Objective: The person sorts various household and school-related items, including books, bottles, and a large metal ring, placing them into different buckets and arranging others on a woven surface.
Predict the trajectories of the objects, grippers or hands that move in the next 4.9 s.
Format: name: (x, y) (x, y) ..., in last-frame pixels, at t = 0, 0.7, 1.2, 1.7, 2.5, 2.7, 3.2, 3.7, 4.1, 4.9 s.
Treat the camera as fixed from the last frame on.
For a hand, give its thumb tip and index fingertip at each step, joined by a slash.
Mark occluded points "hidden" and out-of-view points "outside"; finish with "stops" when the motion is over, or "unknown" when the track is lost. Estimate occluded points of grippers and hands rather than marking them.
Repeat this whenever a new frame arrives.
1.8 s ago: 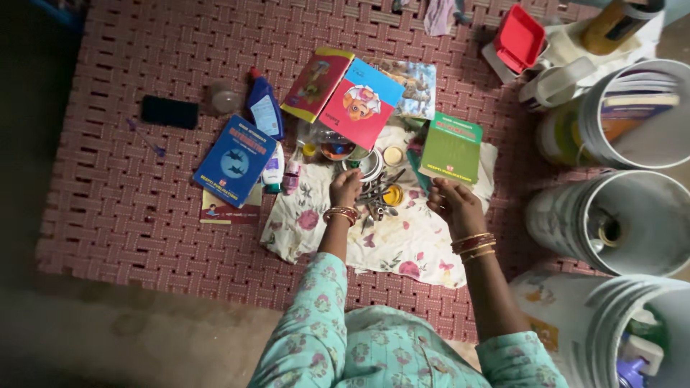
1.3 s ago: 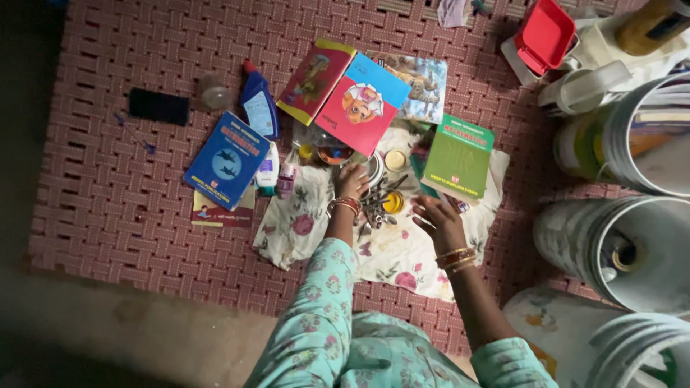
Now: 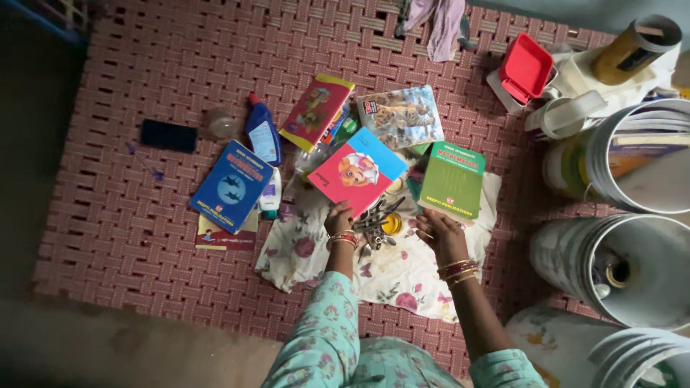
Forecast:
red and blue cartoon notebook: (358, 172) (370, 233) (449, 258) outside outside outside outside outside outside outside
left hand: (352, 207)/(347, 198) (356, 247)/(357, 222) (398, 258)/(411, 228) (499, 364)/(545, 339) outside outside outside outside outside outside
right hand: (433, 214)/(426, 212) (445, 271)/(437, 264) (517, 322)/(510, 308) outside outside outside outside outside outside outside

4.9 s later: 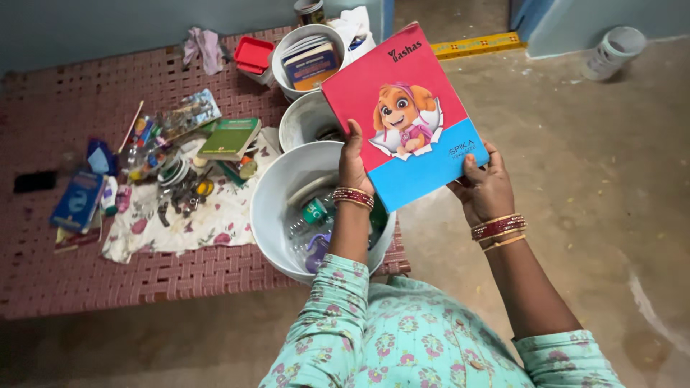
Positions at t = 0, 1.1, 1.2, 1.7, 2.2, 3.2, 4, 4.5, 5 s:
red and blue cartoon notebook: (405, 116) (415, 94) (412, 87) (400, 52) (373, 37) (318, 24) (326, 1) (316, 22) (329, 63)
left hand: (351, 123)/(366, 110) (381, 110)/(372, 100) (379, 104)/(370, 95) (369, 66)/(360, 56) (345, 55)/(335, 46) (289, 69)/(276, 63) outside/(313, 16) (318, 29)/(319, 29) (328, 60)/(323, 61)
right hand: (467, 155)/(473, 141) (485, 122)/(483, 106) (479, 113)/(478, 99) (445, 48)/outside (406, 8)/outside outside outside (351, 1)/outside (362, 37)/(354, 15)

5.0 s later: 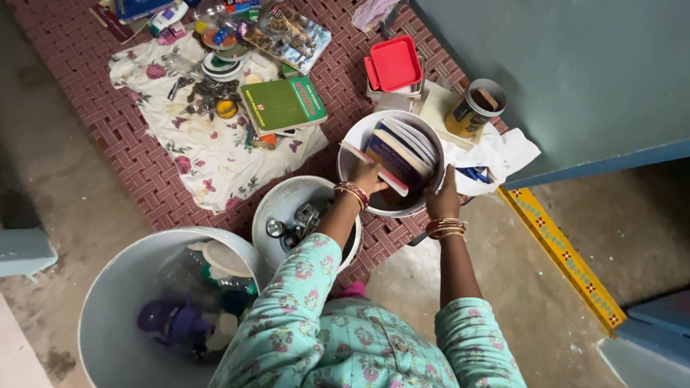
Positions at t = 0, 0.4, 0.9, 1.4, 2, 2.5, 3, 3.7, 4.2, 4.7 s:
red and blue cartoon notebook: (376, 169) (384, 166) (388, 169) (387, 176) (387, 159) stops
left hand: (380, 165)/(381, 157) (389, 163)/(385, 153) (396, 165)/(392, 150) (394, 165)/(387, 153) (356, 164)/(354, 153) (289, 183)/(294, 168) (232, 220)/(245, 197) (165, 327)/(184, 300) (64, 356)/(86, 325) outside
right hand: (428, 188)/(451, 165) (426, 192)/(448, 157) (421, 202)/(448, 160) (420, 204)/(446, 161) (433, 205)/(448, 185) (367, 239)/(378, 218) (313, 286)/(326, 271) outside outside outside

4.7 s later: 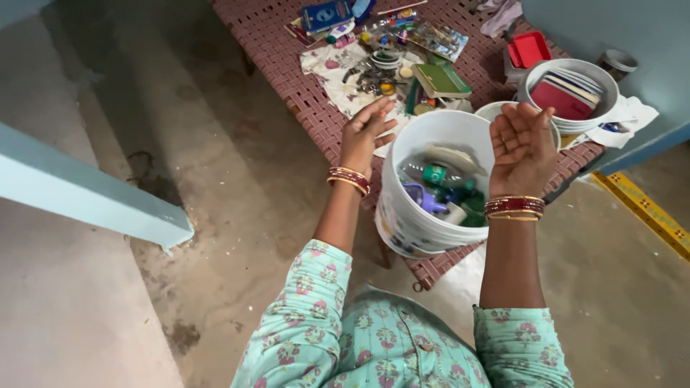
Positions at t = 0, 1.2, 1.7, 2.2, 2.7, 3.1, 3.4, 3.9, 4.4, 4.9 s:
left hand: (380, 112)/(385, 99) (262, 47)/(268, 38) (287, 7)/(293, 1) outside outside outside outside outside outside outside
right hand: (555, 115)/(525, 109) outside outside outside outside outside outside outside outside outside

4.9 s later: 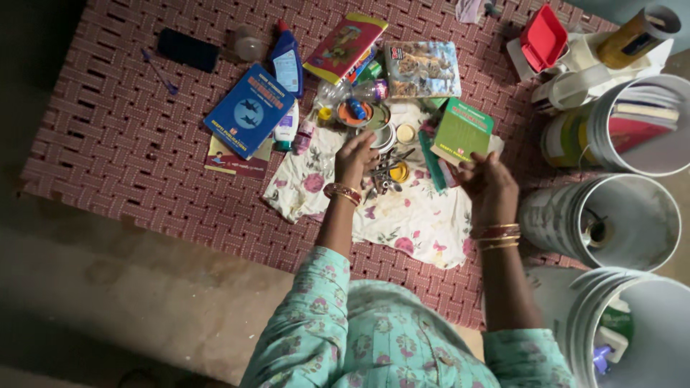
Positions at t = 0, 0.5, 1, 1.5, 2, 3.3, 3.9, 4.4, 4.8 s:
round white container with green spout: (382, 137) (382, 137) (382, 137) (369, 141) (372, 151) (414, 148) (458, 157) (507, 183) (622, 299)
left hand: (370, 139)/(371, 134) (370, 160)/(369, 154) (382, 163)/(373, 151) (382, 161)/(370, 149) (377, 174)/(368, 169) (404, 172)/(397, 163) (434, 181)/(430, 170) (472, 203)/(471, 191) (568, 300)/(575, 288)
right hand: (496, 156)/(475, 157) (454, 167)/(443, 168) (442, 161)/(430, 165) (440, 161)/(430, 166) (436, 163)/(426, 168) (466, 198)/(456, 196) (502, 208)/(493, 204) (565, 232)/(552, 223) (637, 313)/(634, 303)

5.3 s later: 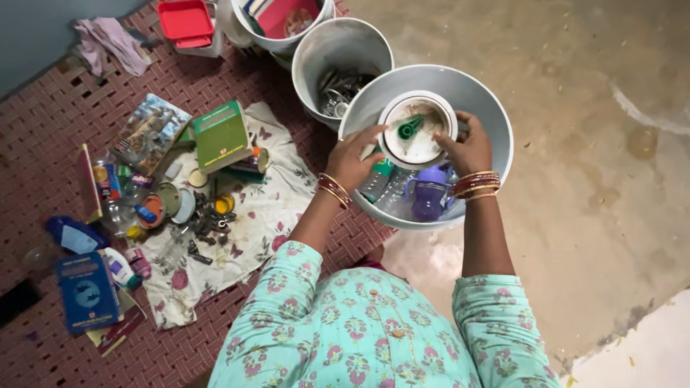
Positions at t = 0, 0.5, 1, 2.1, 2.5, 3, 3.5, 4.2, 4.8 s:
round white container with green spout: (417, 129) (407, 162) (385, 178) (376, 188) (376, 188) (376, 188) (376, 188) hidden hidden
left hand: (383, 161)/(383, 127) (361, 159)/(365, 140) (358, 162)/(370, 145) (354, 160)/(364, 148) (350, 156)/(359, 151) (354, 166)/(356, 156) (356, 206)/(357, 174) (214, 217)/(186, 200) (155, 240)/(145, 236)
right hand: (434, 133)/(449, 115) (420, 161)/(432, 138) (399, 177)/(401, 153) (406, 168)/(403, 168) (399, 162)/(396, 162) (397, 156)/(392, 150) (416, 130)/(414, 124) (318, 143)/(311, 136) (226, 190)/(217, 184)

